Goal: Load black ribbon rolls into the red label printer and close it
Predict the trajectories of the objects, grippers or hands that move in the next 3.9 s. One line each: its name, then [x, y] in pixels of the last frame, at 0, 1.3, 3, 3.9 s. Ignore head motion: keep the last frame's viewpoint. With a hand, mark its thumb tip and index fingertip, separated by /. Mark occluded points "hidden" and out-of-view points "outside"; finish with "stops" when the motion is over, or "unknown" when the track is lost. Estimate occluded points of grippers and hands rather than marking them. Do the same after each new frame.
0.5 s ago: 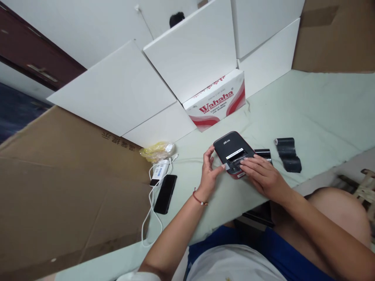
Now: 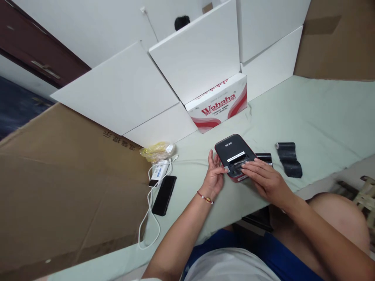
red and black label printer: [236, 157] [230, 148] stops
black ribbon roll: hidden hidden [234, 163] [233, 154]
left hand: [226, 171]/[212, 148] [207, 167]/[205, 174] [204, 171]/[210, 172] [204, 170]/[209, 170]

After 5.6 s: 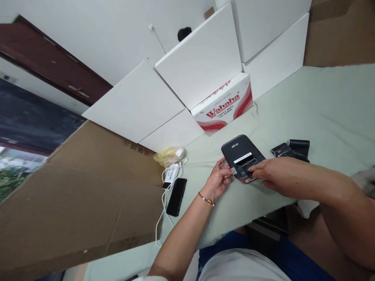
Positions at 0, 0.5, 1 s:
red and black label printer: [243, 158] [239, 154] [236, 155]
left hand: [237, 173]/[228, 159] [236, 173]/[228, 161] [208, 167]/[209, 169]

